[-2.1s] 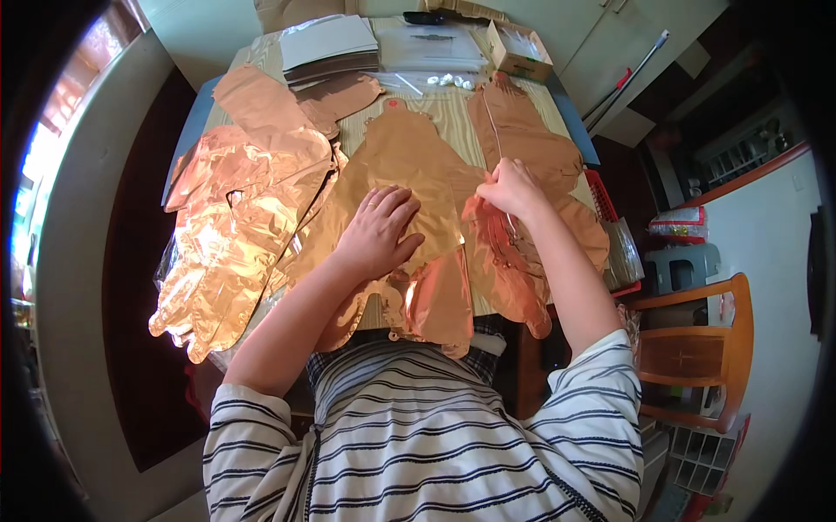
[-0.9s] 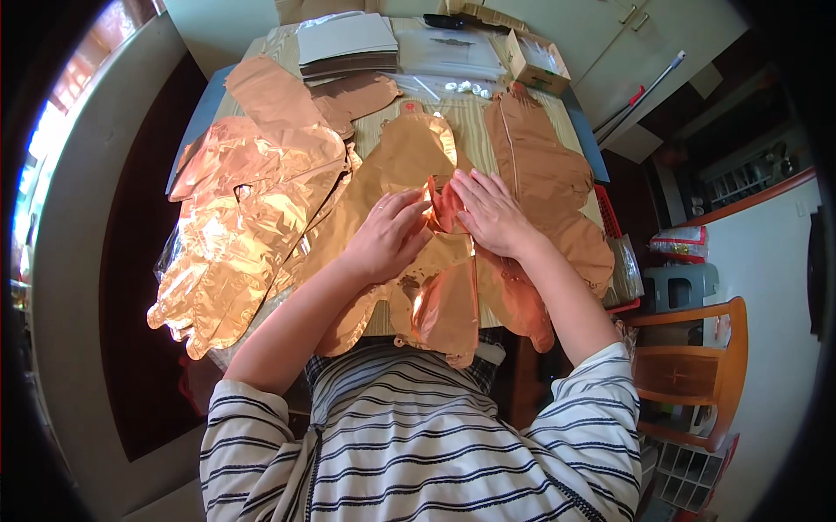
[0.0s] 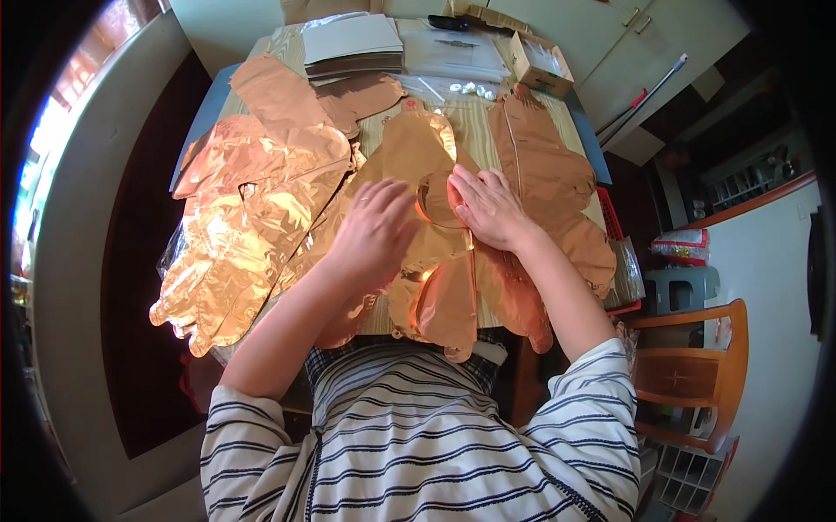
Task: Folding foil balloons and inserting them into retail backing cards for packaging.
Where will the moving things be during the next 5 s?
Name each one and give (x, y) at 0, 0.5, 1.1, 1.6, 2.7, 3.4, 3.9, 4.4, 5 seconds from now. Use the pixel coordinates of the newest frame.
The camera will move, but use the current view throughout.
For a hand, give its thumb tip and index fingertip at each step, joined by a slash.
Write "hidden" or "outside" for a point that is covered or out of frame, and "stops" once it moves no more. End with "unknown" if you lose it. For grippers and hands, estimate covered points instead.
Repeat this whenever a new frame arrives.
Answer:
copper foil letter balloons: (423, 227) (428, 225) (433, 231) (420, 238) (421, 238) (416, 235) (415, 236) (410, 237) (417, 238)
left hand: (420, 229)/(416, 197) (431, 274)/(441, 212) (433, 279)/(437, 217) (415, 278)/(426, 220) (438, 216)/(456, 187) (451, 189)/(457, 162) (393, 235)/(395, 213) (313, 342)/(320, 334) (386, 277)/(395, 250)
right hand: (461, 207)/(455, 176) (459, 208)/(458, 175) (541, 329)/(552, 347) (409, 342)/(418, 335) (433, 268)/(457, 217) (437, 306)/(449, 249) (444, 311)/(451, 254) (436, 252)/(448, 203) (440, 250)/(444, 207)

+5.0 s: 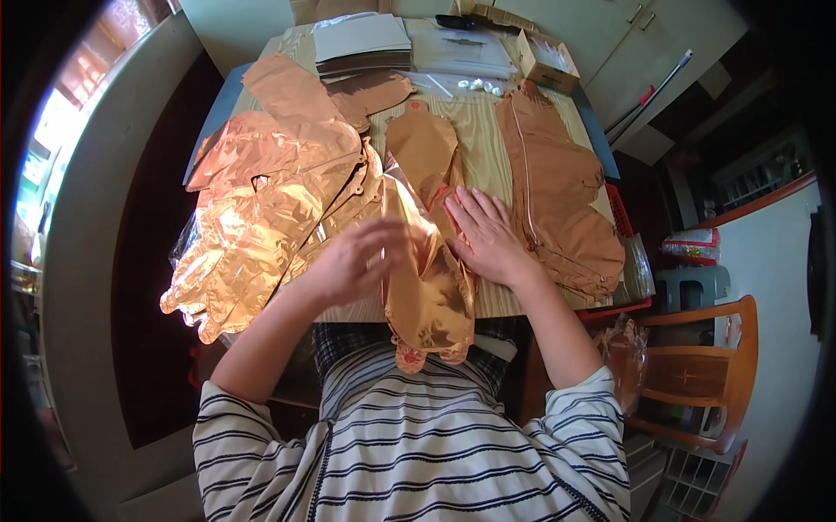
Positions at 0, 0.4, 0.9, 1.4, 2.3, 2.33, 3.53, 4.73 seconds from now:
left hand: (395, 265)/(405, 238) (425, 267)/(419, 212) (409, 227)/(423, 201) (396, 179)/(400, 162) (429, 239)/(413, 184) (432, 245)/(416, 189) (436, 253)/(431, 204) (461, 197)/(466, 165)
right hand: (449, 241)/(452, 198) (456, 222)/(456, 191) (412, 303)/(416, 286) (399, 279)/(399, 248) (464, 259)/(466, 223) (466, 254)/(468, 218) (453, 248)/(457, 208) (453, 254)/(459, 212)

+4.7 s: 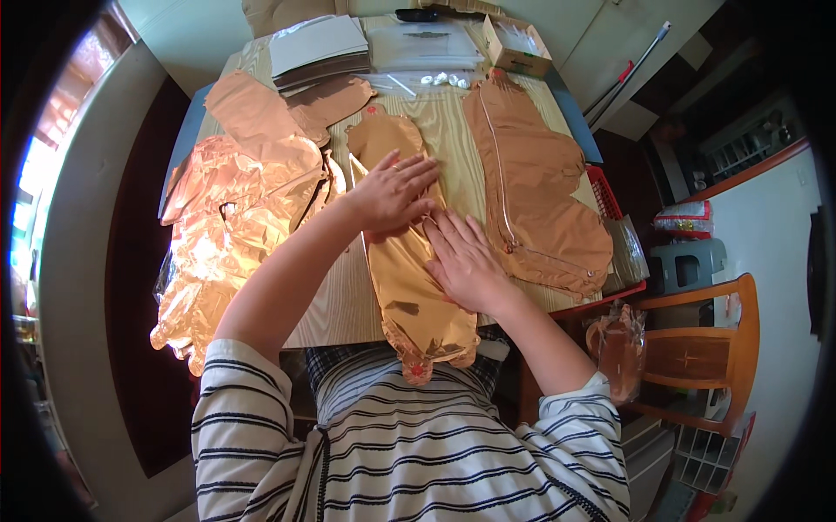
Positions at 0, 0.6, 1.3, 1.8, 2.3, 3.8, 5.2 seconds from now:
copper foil letter balloons: (408, 238) (406, 236) (408, 237) (409, 236) (408, 231) (410, 219) (410, 219)
printed FALL backing card: (317, 43) (317, 43) (317, 43) (317, 43) (317, 43) (320, 36) (533, 164)
left hand: (431, 203)/(436, 167) (430, 221)/(437, 179) unknown
right hand: (428, 264)/(431, 219) (429, 259)/(430, 221) (472, 319)/(465, 277) (450, 254)/(444, 225) (444, 270)/(443, 229) (448, 252)/(452, 217) (557, 204)/(567, 177)

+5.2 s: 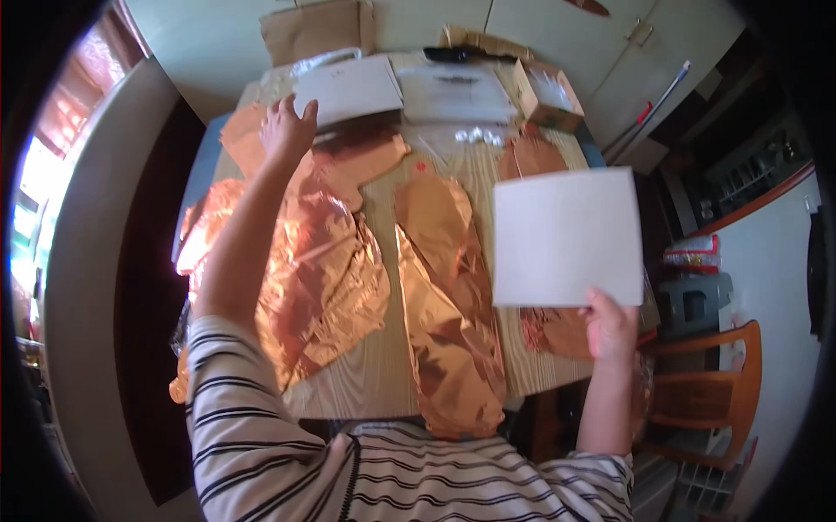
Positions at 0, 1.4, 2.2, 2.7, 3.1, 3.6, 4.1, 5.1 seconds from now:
copper foil letter balloons: (447, 298) (441, 362) (454, 388) (453, 383) (449, 359) (443, 351) (461, 314) (447, 320)
printed FALL backing card: (567, 239) (452, 325) (461, 350) (457, 344) (455, 352) (461, 370) (466, 367) (439, 357)
left hand: (315, 111)/(295, 103) (387, 366)/(410, 351) (407, 411)/(428, 387) (409, 403)/(421, 382) (408, 400)/(404, 407) (410, 424)/(410, 427) (454, 431)/(477, 414) (404, 401)/(421, 388)
right hand: (591, 288)/(601, 257) (489, 413)/(478, 404) (497, 400)/(495, 389) (490, 392)/(488, 378) (483, 381)/(500, 365) (468, 411)/(466, 398) (515, 385)/(507, 373) (492, 401)/(493, 394)

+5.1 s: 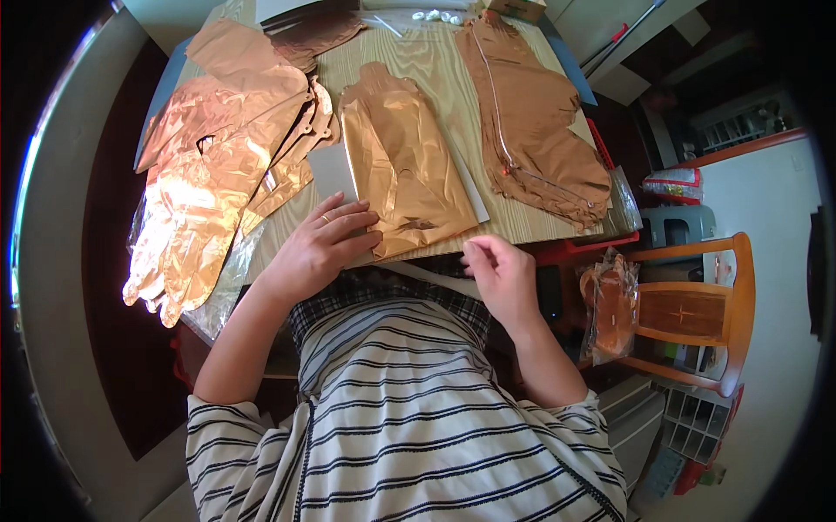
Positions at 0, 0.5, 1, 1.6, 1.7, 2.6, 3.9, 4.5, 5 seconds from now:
copper foil letter balloons: (405, 167) (395, 174) (398, 167) (401, 167) (401, 164) (393, 167) (400, 183) (386, 181) (393, 180)
printed FALL backing card: (395, 193) (386, 204) (389, 199) (398, 192) (398, 189) (392, 192) (387, 216) (503, 120) (382, 221)
left hand: (359, 254)/(377, 234) (358, 263)/(374, 241) (373, 269)/(383, 236) (368, 263)/(376, 247) (366, 259)/(374, 243) (352, 285)/(371, 266) (397, 282)/(407, 231) (379, 260)/(387, 226) (395, 260)/(402, 226)
right hand: (460, 249)/(461, 244) (428, 250)/(427, 230) (434, 241)/(427, 224) (450, 241)/(442, 221) (456, 237)/(447, 215) (415, 284)/(390, 251) (477, 257)/(482, 265) (541, 163)/(538, 161) (468, 231)/(472, 220)

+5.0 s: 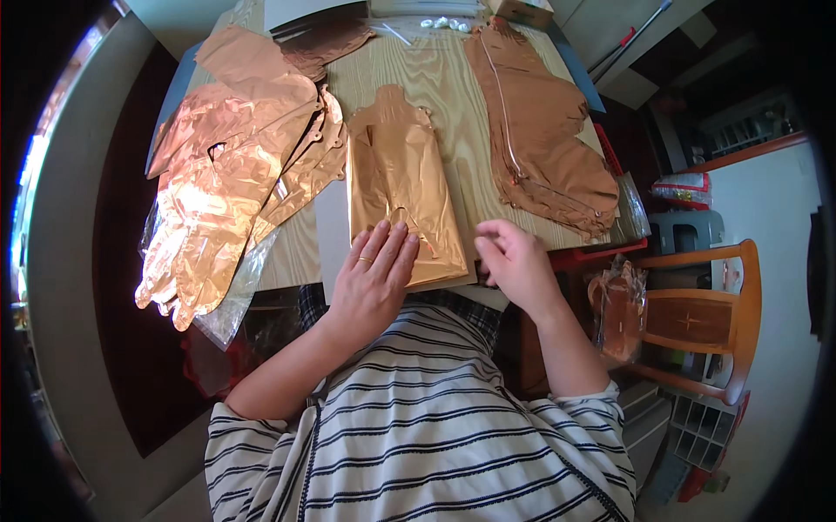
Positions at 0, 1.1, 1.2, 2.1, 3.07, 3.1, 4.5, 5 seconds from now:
copper foil letter balloons: (402, 191) (415, 198) (413, 200) (427, 249) (424, 287) (424, 287) (416, 219) (420, 219)
printed FALL backing card: (392, 230) (410, 240) (411, 241) (425, 281) (421, 333) (421, 333) (419, 236) (414, 235)
left hand: (405, 269)/(411, 236) (364, 285)/(368, 217) (364, 286)/(370, 217) (362, 286)/(332, 214) (363, 290)/(353, 232) (363, 291)/(356, 238) (377, 184)/(362, 155) (424, 232)/(426, 174)
right hand: (477, 241)/(481, 230) (415, 308)/(395, 260) (412, 312)/(393, 262) (473, 294)/(469, 281) (484, 290)/(487, 243) (485, 291)/(486, 249) (449, 174)/(454, 175) (491, 248)/(516, 264)

